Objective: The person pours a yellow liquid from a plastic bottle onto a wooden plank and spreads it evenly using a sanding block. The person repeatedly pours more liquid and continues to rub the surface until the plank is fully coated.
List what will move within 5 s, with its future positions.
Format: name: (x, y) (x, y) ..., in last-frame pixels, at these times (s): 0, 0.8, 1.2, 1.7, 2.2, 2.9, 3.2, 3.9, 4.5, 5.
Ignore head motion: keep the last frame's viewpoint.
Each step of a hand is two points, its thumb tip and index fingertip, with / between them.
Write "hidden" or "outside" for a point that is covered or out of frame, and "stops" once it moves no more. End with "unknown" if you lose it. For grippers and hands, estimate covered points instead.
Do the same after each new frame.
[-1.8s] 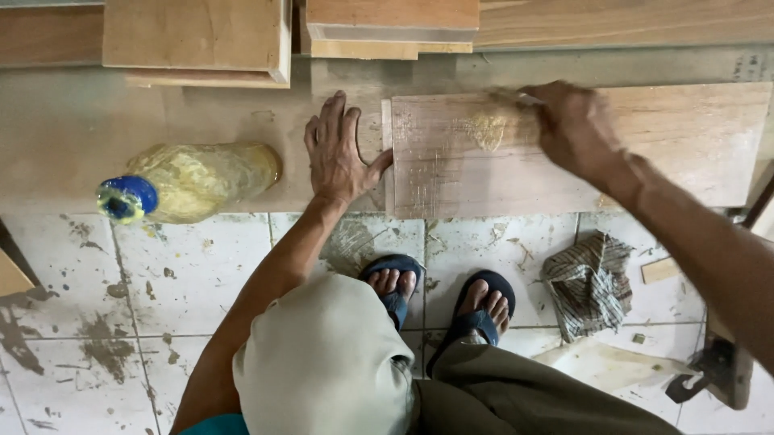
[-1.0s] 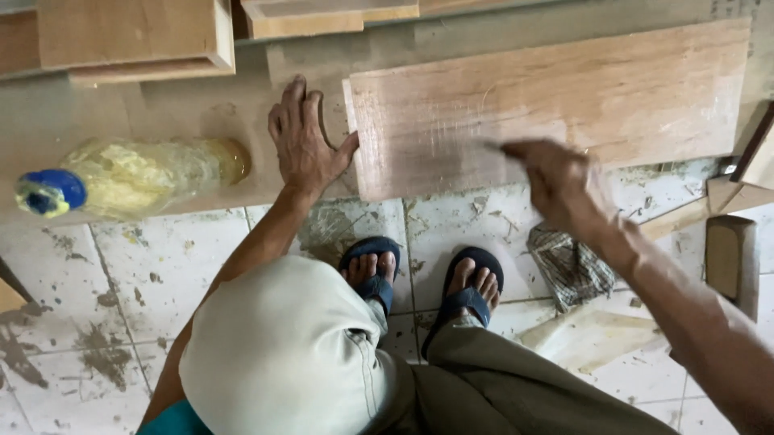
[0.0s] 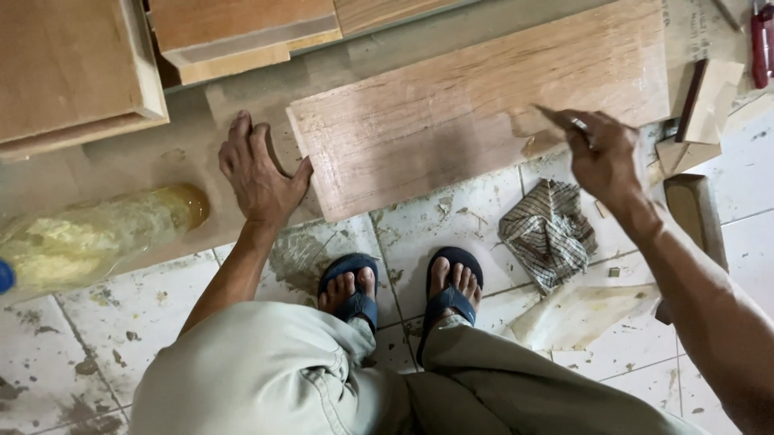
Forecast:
plastic bottle of yellow glue with blue cap: (82, 242) (82, 242) (82, 242) (89, 215) (239, 120) (264, 137) (260, 140) (270, 147) (296, 161) (301, 175)
dark flat scraper with white grip: (560, 118) (447, 198) (668, 99) (671, 79) (624, 119) (678, 46) (660, 41) (649, 52) (698, 91) (607, 95)
left hand: (310, 158)/(268, 129) (270, 204)/(267, 214) (182, 228)/(131, 251) (149, 206)/(111, 218) (294, 237)/(203, 106) (292, 234)/(218, 151) (290, 232)/(223, 147) (293, 229)/(236, 158) (313, 240)/(263, 135) (313, 237)/(298, 144)
right hand: (572, 129)/(559, 111) (464, 204)/(465, 194) (670, 113)/(662, 100) (677, 101)/(663, 96) (636, 118)/(634, 109) (698, 60)/(683, 22) (660, 59)/(654, 60) (690, 53)/(668, 49) (710, 112)/(705, 89) (619, 108)/(608, 123)

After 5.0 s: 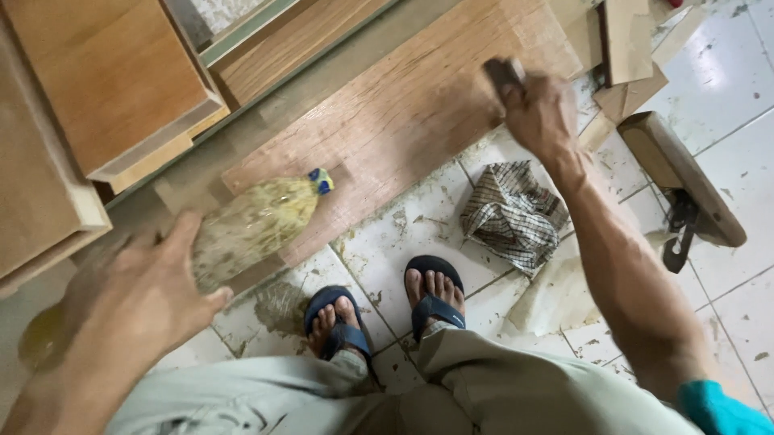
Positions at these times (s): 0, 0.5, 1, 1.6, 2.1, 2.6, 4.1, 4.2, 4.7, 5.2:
plastic bottle of yellow glue with blue cap: (212, 248) (227, 228) (225, 227) (226, 220) (239, 201) (267, 189) (8, 247) (18, 275) (107, 296) (107, 290)
dark flat scraper with white grip: (503, 79) (543, 80) (587, 75) (554, 80) (487, 101) (432, 150) (385, 199) (386, 185) (429, 137) (408, 192)
left hand: (226, 299)/(198, 223) (215, 238)/(239, 180) (220, 235)/(224, 188) (227, 220)/(226, 183) (244, 233)/(226, 195) (274, 226)/(248, 186) (137, 264)/(81, 202) (138, 274)/(75, 234) (180, 264)/(125, 268) (213, 268)/(206, 305)
right hand: (517, 86)/(516, 102) (546, 89)/(545, 108) (593, 87)/(600, 114) (560, 86)/(561, 100) (487, 99)/(485, 110) (429, 136)/(435, 140) (392, 212)/(368, 203) (406, 180)/(388, 161) (444, 148)/(432, 141) (424, 194)/(418, 198)

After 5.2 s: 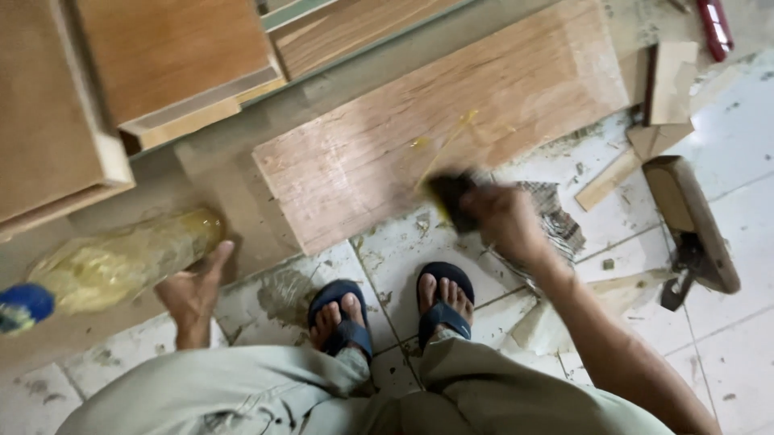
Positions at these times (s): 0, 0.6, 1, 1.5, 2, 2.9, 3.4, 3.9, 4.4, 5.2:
dark flat scraper with white grip: (453, 199) (627, 6) (611, 5) (584, 17) outside (483, 63) (511, 48) (525, 55) (493, 79) (376, 106)
left hand: (225, 245)/(211, 282) (232, 233)/(163, 219) (223, 238)/(164, 205) (233, 237)/(174, 221) (229, 234)/(164, 217) (234, 238)/(193, 220) (230, 239)/(226, 239) (239, 247)/(195, 233) (237, 248)/(231, 245) (236, 239)/(223, 234)
right hand: (470, 204)/(462, 208) outside/(616, 10) (651, 6)/(634, 9) (595, 15)/(580, 27) (581, 11)/(571, 13) (501, 77)/(478, 63) (511, 52)/(510, 51) (516, 63)/(536, 59) (486, 79)/(490, 85) (372, 118)/(381, 127)

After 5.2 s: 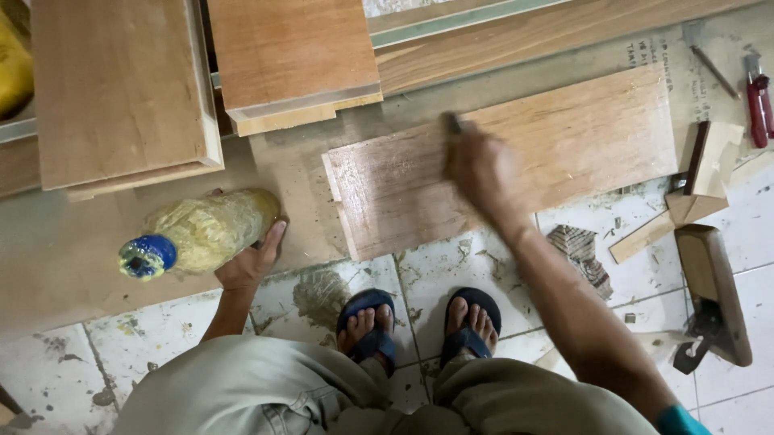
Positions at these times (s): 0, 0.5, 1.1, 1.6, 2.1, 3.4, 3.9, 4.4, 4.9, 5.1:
dark flat scraper with white grip: (453, 130) (419, 176) (464, 168) (379, 162) (400, 153) (359, 196) (386, 267) (416, 229) (409, 184) (482, 163)
left hand: (285, 233)/(281, 227) (285, 226)/(275, 224) (283, 232)/(266, 233) (280, 232)/(283, 235) (288, 228)/(277, 229) (286, 238)/(239, 224) (282, 231)/(232, 209) (284, 232)/(238, 209) (287, 232)/(243, 216) (281, 237)/(241, 226)
right hand: (449, 141)/(453, 151) (444, 178)/(413, 167) (458, 173)/(458, 181) (415, 164)/(388, 134) (411, 157)/(415, 144) (368, 209)/(337, 201) (415, 268)/(381, 265) (430, 247)/(402, 244) (412, 208)/(412, 209) (485, 187)/(482, 192)

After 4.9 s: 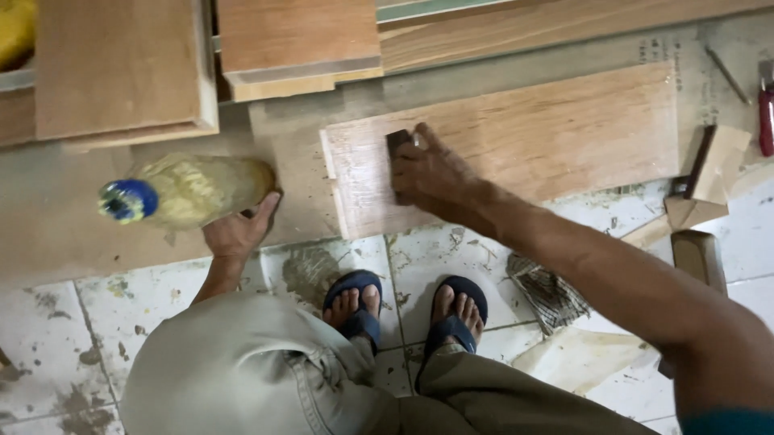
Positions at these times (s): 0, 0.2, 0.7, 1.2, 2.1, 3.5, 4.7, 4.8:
dark flat scraper with white grip: (403, 162) (477, 145) (643, 116) (665, 160) (650, 174) (677, 183) (535, 172) (505, 177)
left hand: (277, 202)/(234, 182) (272, 207)/(234, 194) (266, 192)/(236, 217) (267, 191)/(224, 194) (272, 191)/(222, 187) (272, 189)/(213, 180) (270, 195)/(229, 194) (272, 195)/(233, 193)
right hand: (404, 186)/(403, 187) (478, 170)/(474, 175) (658, 144)/(625, 130) (688, 162)/(665, 148) (688, 172)/(646, 162) (699, 192)/(679, 176) (519, 181)/(531, 192) (491, 190)/(504, 201)

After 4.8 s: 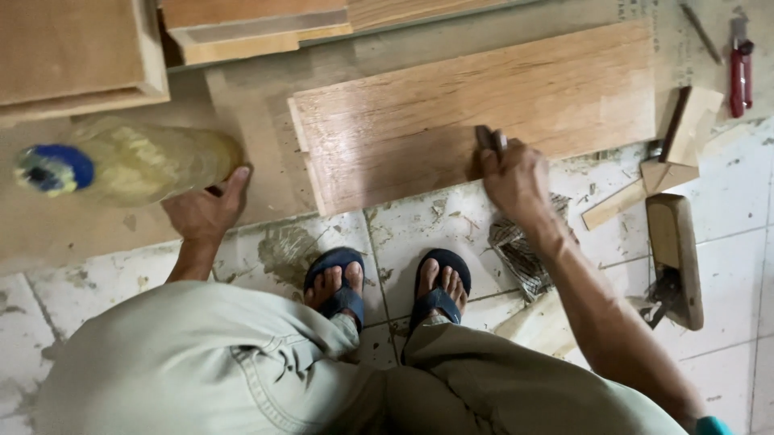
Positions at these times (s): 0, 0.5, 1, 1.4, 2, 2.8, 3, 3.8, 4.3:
dark flat scraper with white grip: (489, 145) (413, 221) (540, 168) (490, 155) (409, 173) (351, 204) (391, 148) (335, 215) (339, 179)
left hand: (244, 175)/(201, 175) (248, 179)/(193, 150) (242, 186)/(194, 161) (248, 172)/(203, 170) (247, 180)/(187, 157) stops
right hand: (474, 159)/(487, 171) (423, 228)/(415, 219) (530, 201)/(529, 194) (480, 177)/(487, 195) (408, 180)/(424, 190) (332, 206)/(348, 191) (368, 175)/(387, 174) (333, 243)/(321, 225) (352, 199)/(331, 191)

